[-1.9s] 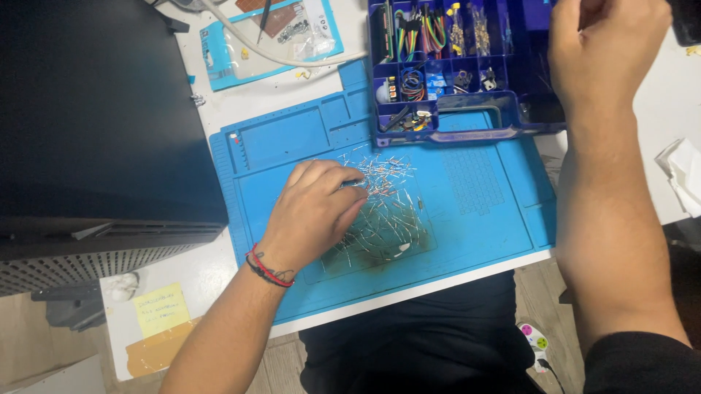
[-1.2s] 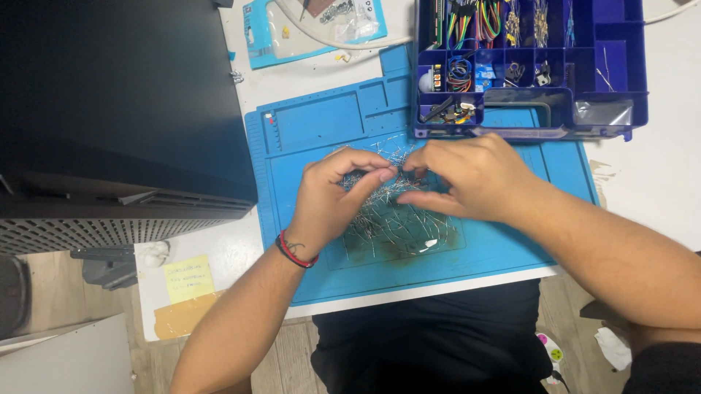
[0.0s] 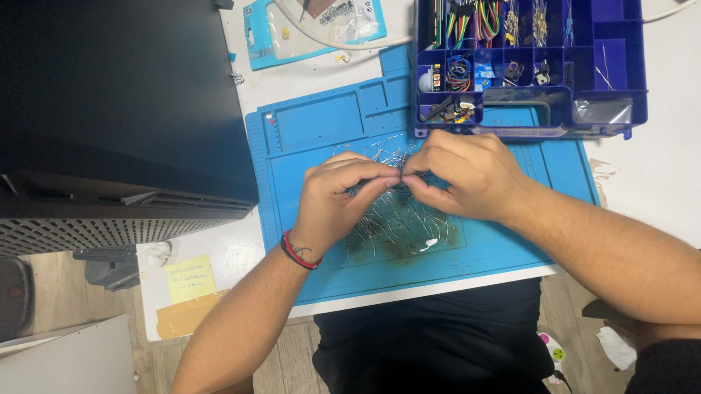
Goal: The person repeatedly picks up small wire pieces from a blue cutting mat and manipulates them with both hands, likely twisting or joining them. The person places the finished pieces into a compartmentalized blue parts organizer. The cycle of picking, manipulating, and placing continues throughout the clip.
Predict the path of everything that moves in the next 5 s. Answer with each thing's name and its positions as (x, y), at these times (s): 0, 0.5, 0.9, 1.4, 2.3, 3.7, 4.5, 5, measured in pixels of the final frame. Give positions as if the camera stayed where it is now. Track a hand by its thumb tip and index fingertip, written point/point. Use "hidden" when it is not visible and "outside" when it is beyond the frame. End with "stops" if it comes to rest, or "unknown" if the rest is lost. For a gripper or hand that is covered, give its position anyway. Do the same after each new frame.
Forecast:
small resistor with thin wire leads: (401, 176) (402, 173) (398, 167) (404, 168) (403, 175) (439, 139) hidden hidden
left hand: (393, 177)/(397, 171) (388, 177)/(398, 175) (381, 166)/(370, 160) (385, 165)/(389, 153) (391, 176)/(397, 177) (371, 155)/(377, 142) (390, 168)/(394, 150) (393, 169)/(398, 153)
right hand: (406, 171)/(413, 172) (409, 170)/(416, 170) (414, 162)/(419, 163) (412, 163)/(418, 164) (413, 168)/(415, 171) (442, 137)/(454, 141) (566, 16)/outside (411, 163)/(411, 159)

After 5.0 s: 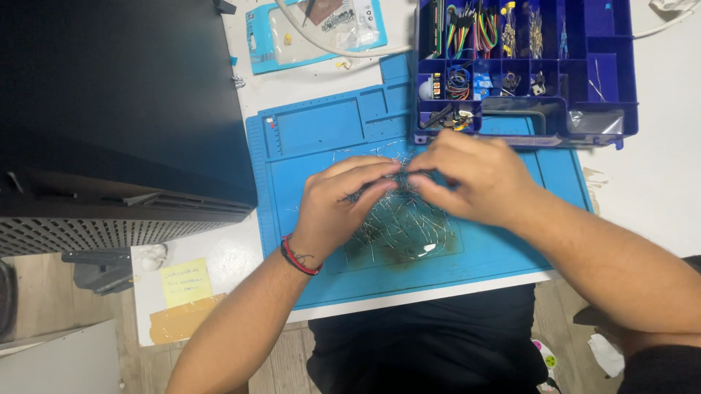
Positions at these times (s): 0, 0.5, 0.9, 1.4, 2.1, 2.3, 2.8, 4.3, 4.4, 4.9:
small resistor with thin wire leads: hidden (386, 180) (389, 183) (397, 188) (400, 182) (401, 186) (404, 190) (408, 194) (408, 193) (406, 188)
left hand: (393, 180)/(399, 164) (394, 183)/(396, 157) (395, 183)/(397, 164) (399, 192)/(397, 186) (395, 185)/(398, 177) (396, 187)/(399, 183) (400, 193)/(397, 190) (401, 196)/(410, 194) (401, 195)/(410, 194) (399, 190)/(406, 186)
right hand: (411, 174)/(411, 170) (394, 186)/(389, 180) (395, 186)/(389, 181) (396, 184)/(395, 184) (405, 178)/(406, 179) (403, 182)/(409, 182) (409, 183)/(412, 187) (407, 188)/(411, 190) (409, 183)/(410, 188) (408, 181)/(409, 182)

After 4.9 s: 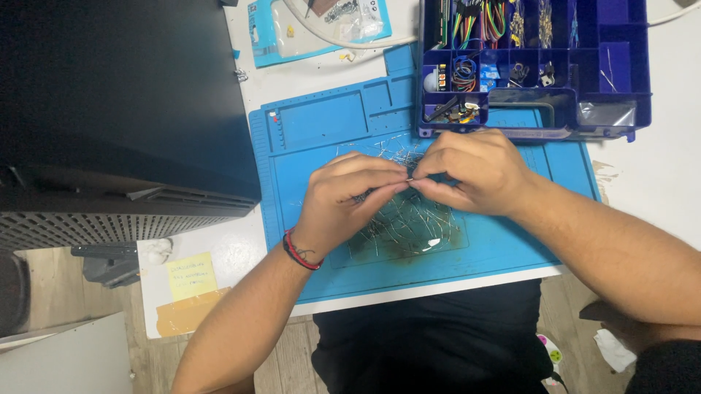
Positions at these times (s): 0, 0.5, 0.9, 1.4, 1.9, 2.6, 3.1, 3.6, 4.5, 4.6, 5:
left hand: (403, 183)/(410, 178) (399, 180)/(402, 178) (403, 183)/(406, 183) (403, 186)/(404, 189) (403, 182)/(404, 180) (404, 185)/(408, 183) (406, 178)/(397, 170) (406, 175)/(398, 174) (341, 154)/(328, 180) (347, 156)/(334, 182) (356, 163)/(344, 185)
right hand: (412, 174)/(413, 175) (414, 172)/(413, 173) (411, 178)/(412, 180) (414, 178)/(417, 180) (411, 172)/(409, 175) (412, 175)/(409, 182) (580, 38)/(587, 42) outside (392, 195)/(383, 177) (393, 193)/(387, 182) (391, 187)/(397, 188)

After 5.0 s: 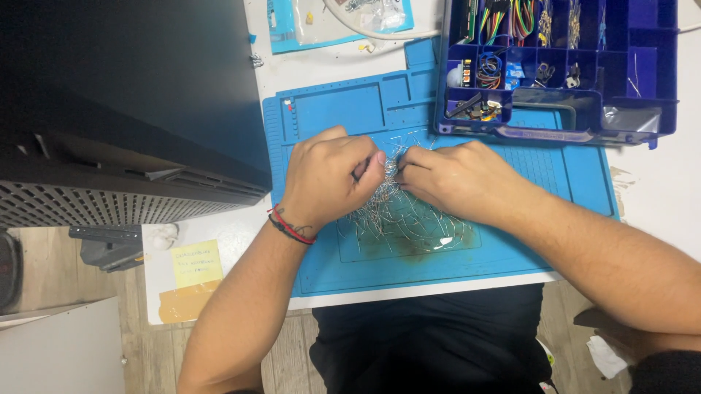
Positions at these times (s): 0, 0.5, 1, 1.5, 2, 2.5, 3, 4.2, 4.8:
small blue capacitor: hidden (401, 168) (412, 162) (411, 152) (413, 157) hidden hidden (647, 18) (647, 18)
left hand: (376, 151)/(362, 173) (396, 175)/(396, 160) (397, 167)/(403, 160) (396, 172)/(404, 150) (398, 168)/(401, 154) (404, 173)/(403, 162) (409, 183)/(408, 163) (401, 160)/(406, 155) (404, 162)/(403, 156)
right hand: (407, 179)/(413, 180) (412, 168)/(412, 166) (412, 161)/(413, 157) (422, 151)/(423, 148) (417, 154)/(414, 149) (619, 13)/outside outside (418, 169)/(421, 158) (417, 160)/(422, 159)

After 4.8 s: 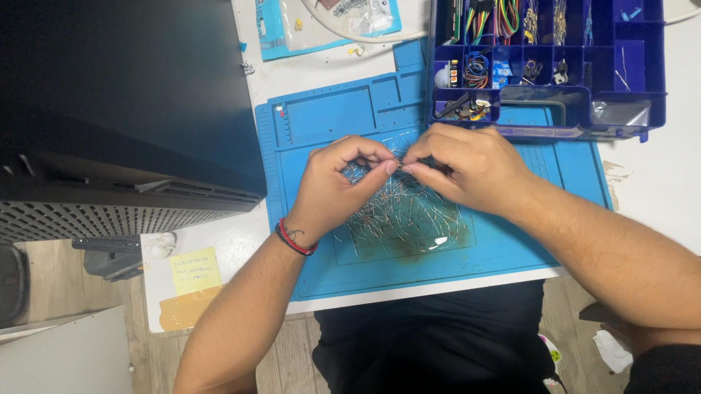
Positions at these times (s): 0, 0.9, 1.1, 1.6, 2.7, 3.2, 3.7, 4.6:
left hand: (394, 165)/(392, 159) (397, 166)/(402, 160) (396, 164)/(400, 159) (403, 169)/(401, 167) (401, 164)/(404, 160) (399, 164)/(396, 166) (397, 163)/(405, 158) (407, 167)/(410, 164)

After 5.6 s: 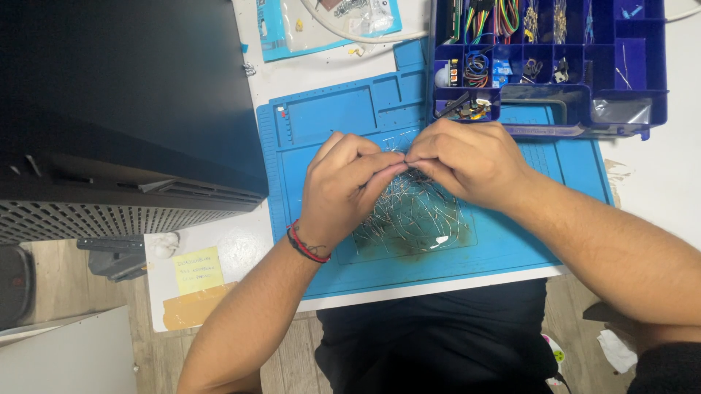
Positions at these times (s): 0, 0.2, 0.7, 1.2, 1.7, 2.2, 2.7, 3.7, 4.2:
small resistor with thin wire leads: (406, 161) (407, 162) (405, 167) (405, 162) (417, 152) hidden hidden hidden hidden
left hand: (401, 162)/(401, 157) (402, 164)/(402, 160) (402, 166)/(400, 166) (396, 163)/(394, 165) (396, 159)/(395, 157) (387, 153)/(378, 145) (385, 151)/(379, 151) (400, 174)/(397, 173) (393, 155)/(395, 150)
right hand: (410, 153)/(413, 159) (411, 154)/(412, 157) (410, 155)/(407, 162) (411, 154)/(409, 156) (420, 146)/(419, 150) outside outside (421, 153)/(422, 148) (406, 157)/(406, 154)

